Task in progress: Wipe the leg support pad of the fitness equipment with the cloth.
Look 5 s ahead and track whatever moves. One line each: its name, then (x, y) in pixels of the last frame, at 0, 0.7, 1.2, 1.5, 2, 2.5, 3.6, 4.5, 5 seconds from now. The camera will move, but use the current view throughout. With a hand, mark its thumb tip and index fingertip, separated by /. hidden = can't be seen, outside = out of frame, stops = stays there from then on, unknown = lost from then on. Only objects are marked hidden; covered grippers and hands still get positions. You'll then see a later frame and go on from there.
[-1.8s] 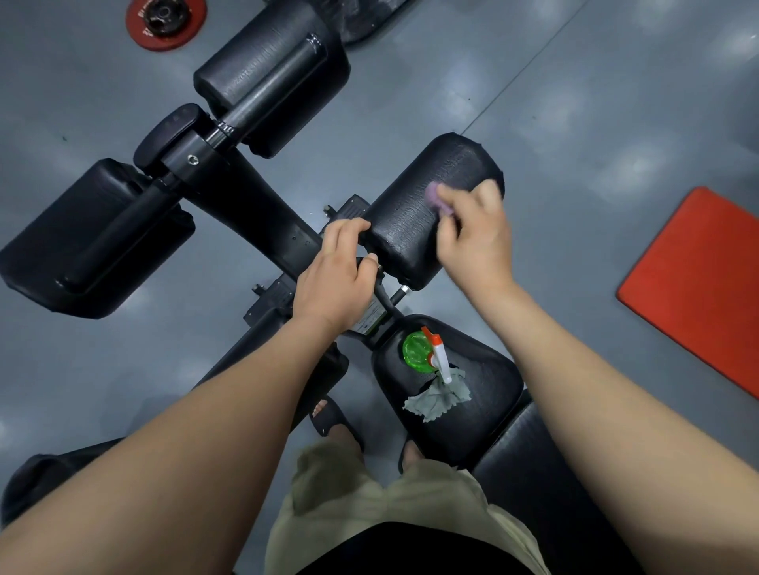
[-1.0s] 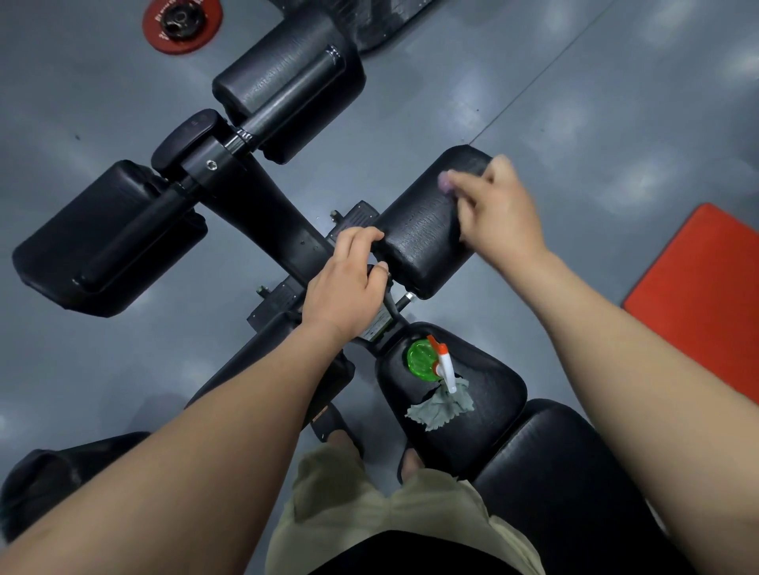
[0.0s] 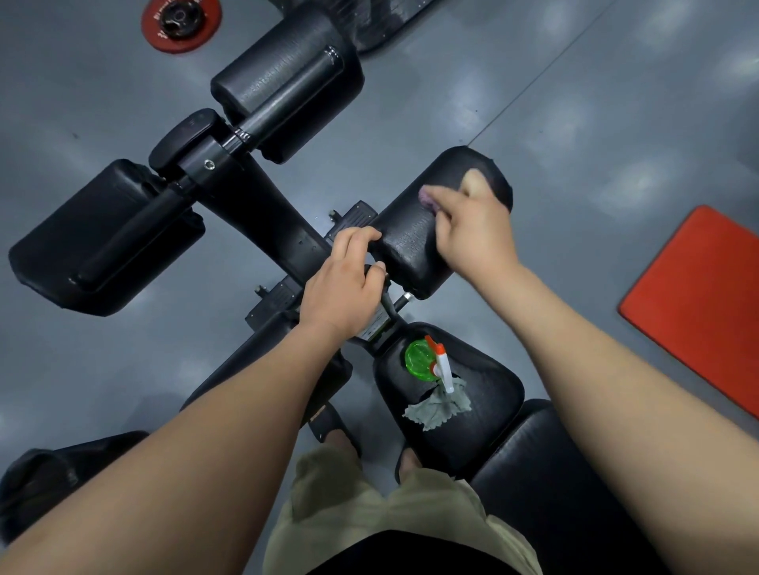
purple cloth: (427, 196) (431, 199) (428, 248) (424, 220) (448, 194) (463, 191) (498, 181) (456, 158) (415, 204)
right hand: (441, 208)/(425, 195) (443, 201)/(432, 201) (438, 257)/(428, 242) (433, 221)/(426, 214) (460, 195)/(453, 191) (480, 173)/(476, 175) (511, 184)/(504, 164) (472, 176)/(449, 164) (435, 228)/(409, 213)

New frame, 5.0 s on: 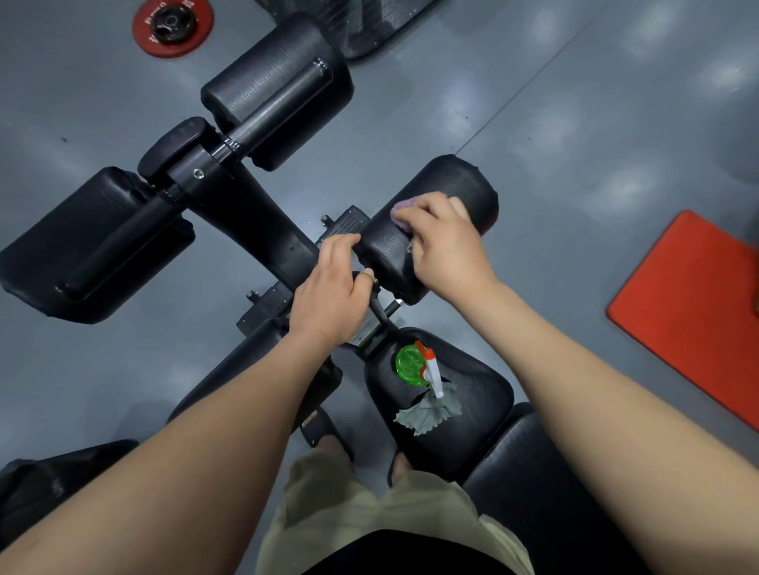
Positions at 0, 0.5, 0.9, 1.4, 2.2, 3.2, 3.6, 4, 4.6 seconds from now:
purple cloth: (403, 212) (416, 263) (459, 185) (456, 174) (448, 162) (399, 200) (439, 171) (393, 230) (395, 228)
right hand: (422, 236)/(397, 221) (430, 284)/(411, 269) (471, 197)/(454, 185) (473, 182)/(451, 171) (475, 178)/(448, 161) (418, 227)/(394, 222) (465, 201)/(441, 177) (406, 265)/(380, 240) (410, 255)/(384, 240)

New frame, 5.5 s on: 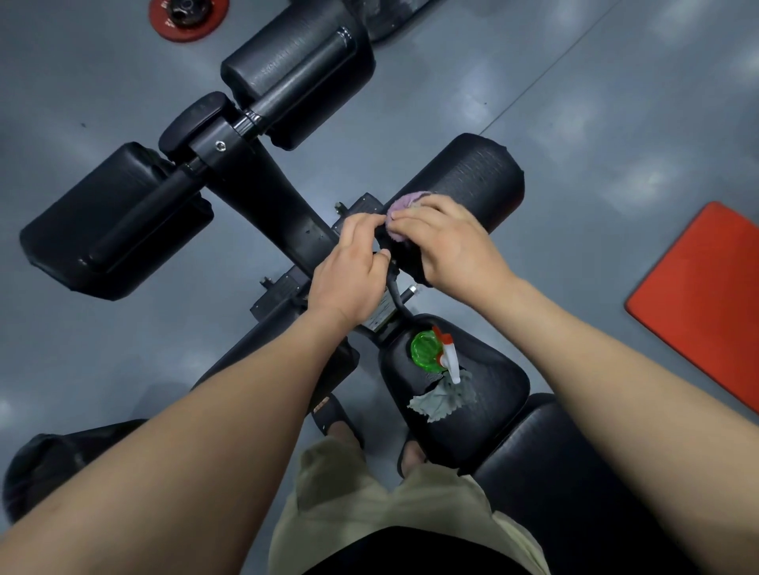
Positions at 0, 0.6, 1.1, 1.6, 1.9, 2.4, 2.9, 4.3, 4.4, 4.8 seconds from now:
purple cloth: (404, 209) (462, 148) (469, 139) (484, 155) (427, 200) (439, 170) (441, 168) (422, 227) (433, 237) (449, 299)
left hand: (382, 247)/(385, 218) (382, 247)/(382, 219) (383, 248)/(384, 220) (382, 247)/(384, 218) (382, 248)/(385, 219) (379, 248)/(377, 217) (378, 247)/(377, 216) (373, 247)/(377, 216) (372, 246)/(377, 217) (377, 271)/(399, 224)
right hand: (418, 238)/(395, 227) (482, 174)/(455, 160) (493, 159)/(467, 139) (492, 194)/(471, 163) (450, 223)/(419, 213) (454, 203)/(429, 195) (456, 190)/(431, 179) (434, 255)/(418, 248) (445, 260)/(433, 259) (482, 284)/(460, 296)

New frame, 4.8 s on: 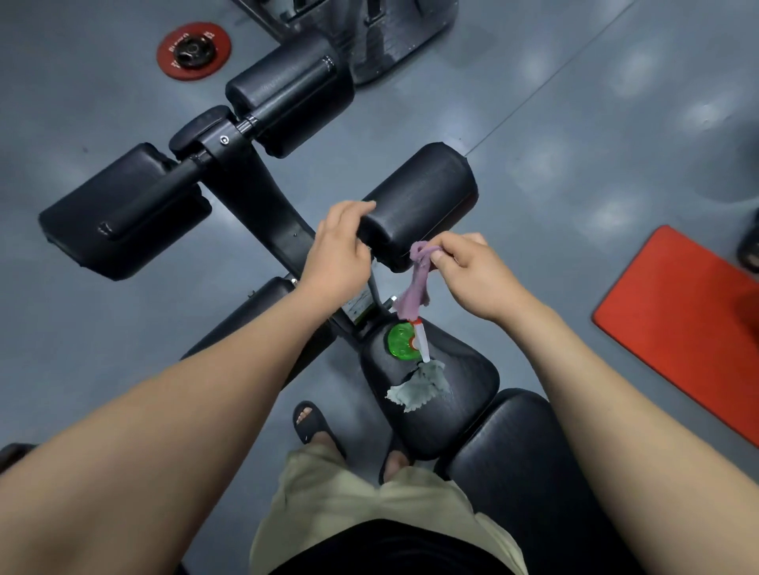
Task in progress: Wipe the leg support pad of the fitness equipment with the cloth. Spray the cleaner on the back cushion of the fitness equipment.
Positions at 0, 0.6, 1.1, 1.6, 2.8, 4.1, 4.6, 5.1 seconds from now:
purple cloth: (416, 280) (329, 307) (290, 334) (260, 338) stops
green spray bottle: (406, 340) (406, 340) (406, 340) (405, 339) (473, 389) (516, 491) (522, 467) (481, 460)
pale grey-green cloth: (419, 387) (419, 387) (419, 387) (419, 387) (431, 380) (425, 482) (442, 488) (419, 501)
left hand: (352, 245)/(370, 207) (282, 279)/(288, 286) (248, 314)/(260, 309) (362, 350)/(364, 351) (419, 388)/(411, 377) (409, 478)/(408, 484) (425, 482)/(424, 488) (405, 494)/(405, 502)
right hand: (437, 252)/(419, 261) (352, 285)/(355, 288) (332, 323)/(351, 344) (408, 356)/(426, 337) (476, 373)/(485, 361) (485, 470)/(486, 472) (503, 441)/(509, 445) (458, 439)/(459, 442)

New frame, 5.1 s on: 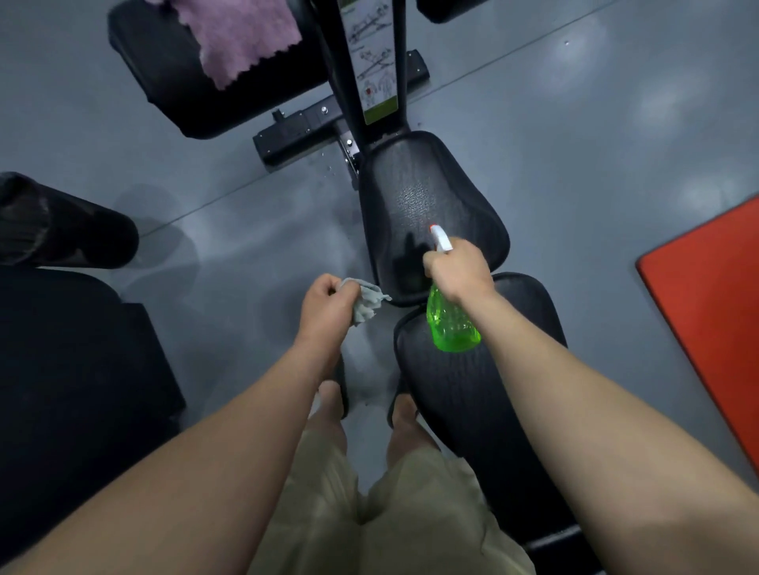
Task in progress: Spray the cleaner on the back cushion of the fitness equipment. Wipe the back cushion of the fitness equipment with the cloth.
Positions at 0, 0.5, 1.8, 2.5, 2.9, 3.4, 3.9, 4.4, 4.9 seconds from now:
green spray bottle: (452, 313) (416, 345) (366, 299) stops
pale grey-green cloth: (365, 300) (312, 293) (295, 275) (287, 264) (308, 263) (350, 248) (422, 166) (425, 166) (430, 178)
left hand: (353, 290)/(350, 296) (312, 286)/(306, 285) (293, 268)/(289, 264) (281, 253)/(278, 253) (304, 261)/(299, 261) (332, 228)/(337, 225) (381, 198)/(368, 177) stops
right hand: (434, 263)/(435, 268) (401, 282)/(411, 286) (359, 297)/(366, 296) (305, 250)/(306, 251) (323, 233)/(324, 229) (351, 235)/(354, 233) (423, 171)/(426, 159) (431, 172)/(425, 151) (437, 184)/(432, 162)

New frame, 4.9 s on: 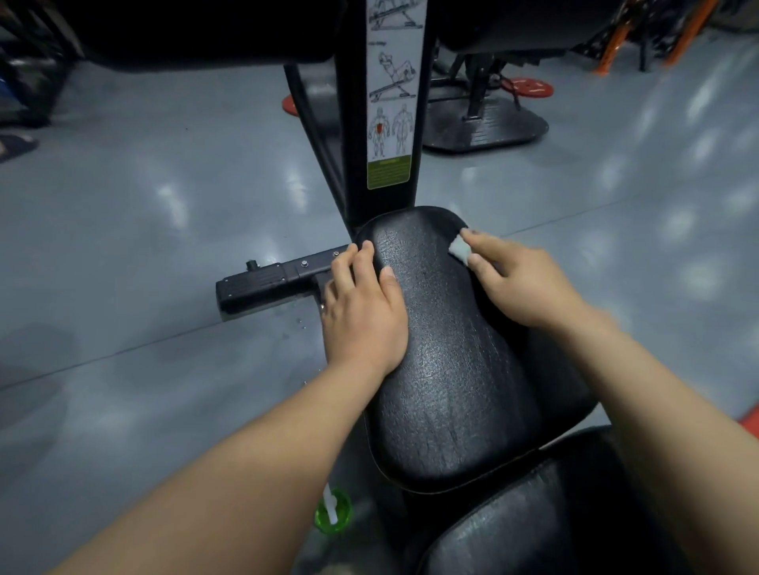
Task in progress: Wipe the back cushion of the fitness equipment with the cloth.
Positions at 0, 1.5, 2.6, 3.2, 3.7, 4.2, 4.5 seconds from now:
pale grey-green cloth: (461, 248) (443, 257) (384, 231) (387, 221) (407, 239) (431, 236) (434, 226)
left hand: (385, 269)/(366, 246) (373, 271)/(362, 245) (358, 280)/(350, 257) (353, 286)/(347, 261) stops
right hand: (472, 257)/(460, 231) (459, 274)/(446, 252) (409, 237)/(388, 223) (415, 228)/(385, 213) (412, 263)/(395, 247) (435, 262)/(420, 245) (445, 238)/(431, 224)

